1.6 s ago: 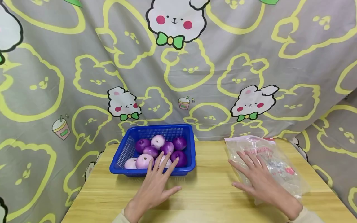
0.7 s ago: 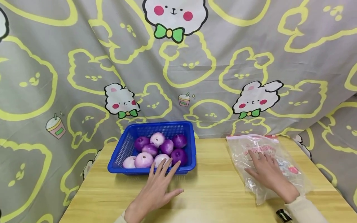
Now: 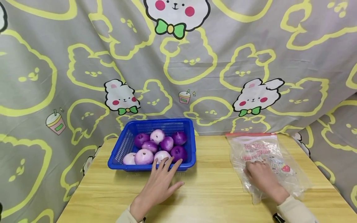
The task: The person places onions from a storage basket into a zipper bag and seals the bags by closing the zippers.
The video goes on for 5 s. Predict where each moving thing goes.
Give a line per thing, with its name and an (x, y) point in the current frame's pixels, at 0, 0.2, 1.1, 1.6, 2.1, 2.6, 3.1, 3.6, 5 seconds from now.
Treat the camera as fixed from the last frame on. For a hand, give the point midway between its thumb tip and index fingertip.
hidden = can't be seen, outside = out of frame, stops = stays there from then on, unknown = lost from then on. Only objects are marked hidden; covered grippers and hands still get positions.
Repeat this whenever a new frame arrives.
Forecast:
clear zipper bag with pale pink zipper: (260, 161) (259, 161) (234, 161) (220, 166) (225, 163) (220, 152) (215, 153) (214, 154) (216, 150)
left hand: (183, 172) (183, 171) (185, 153) (194, 153) (200, 155) (203, 155) (208, 171) (224, 191) (231, 182)
right hand: (249, 172) (251, 172) (231, 169) (227, 183) (227, 165) (206, 159) (218, 151) (219, 151) (233, 141)

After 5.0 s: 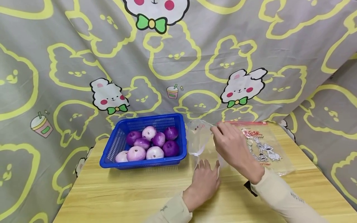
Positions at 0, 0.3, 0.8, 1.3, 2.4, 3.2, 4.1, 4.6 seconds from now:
clear zipper bag with pale pink zipper: (203, 141) (203, 145) (200, 143) (202, 142) (206, 149) (205, 144) stops
left hand: (220, 171) (222, 174) (220, 162) (218, 155) (198, 144) (194, 140) (154, 150) (156, 151)
right hand: (217, 132) (213, 129) (213, 138) (221, 140) (214, 148) (217, 141) (216, 139) (217, 143)

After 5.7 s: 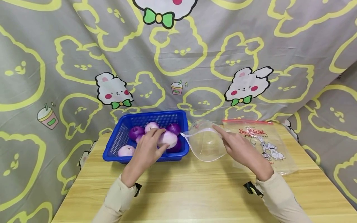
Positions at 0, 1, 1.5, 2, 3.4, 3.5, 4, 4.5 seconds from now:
pale purple onion: (168, 140) (199, 143) (206, 147) (207, 153) (212, 140) stops
left hand: (167, 139) (199, 145) (206, 150) (205, 153) (182, 149) (178, 145) (171, 141) (172, 143)
right hand: (218, 132) (219, 135) (223, 139) (224, 138) (220, 137) (220, 136) (217, 133) (219, 127)

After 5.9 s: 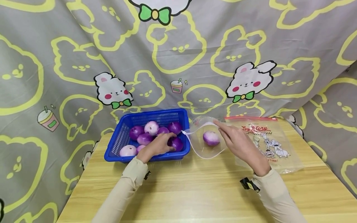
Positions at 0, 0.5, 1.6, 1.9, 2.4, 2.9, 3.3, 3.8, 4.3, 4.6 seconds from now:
dark purple onion: (176, 144) (174, 143) (181, 143) (194, 148) (203, 150) stops
left hand: (176, 143) (175, 142) (182, 145) (195, 151) (205, 153) (207, 153) (207, 153) (206, 153) (201, 156) (191, 150)

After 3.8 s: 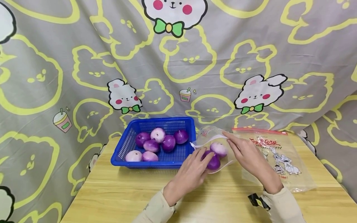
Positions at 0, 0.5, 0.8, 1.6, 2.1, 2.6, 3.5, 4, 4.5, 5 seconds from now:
left hand: (212, 163) (207, 166) (197, 159) (175, 145) (173, 145) (173, 145) (170, 146) stops

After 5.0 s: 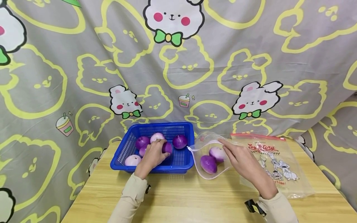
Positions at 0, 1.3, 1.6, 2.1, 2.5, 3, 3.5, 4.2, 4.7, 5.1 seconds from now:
medium purple onion: (167, 148) (186, 155) (197, 164) (211, 166) (208, 158) (212, 150) (204, 147) stops
left hand: (168, 148) (189, 158) (201, 168) (213, 170) (210, 162) (208, 163) (209, 168) (193, 163) (173, 158) (168, 157)

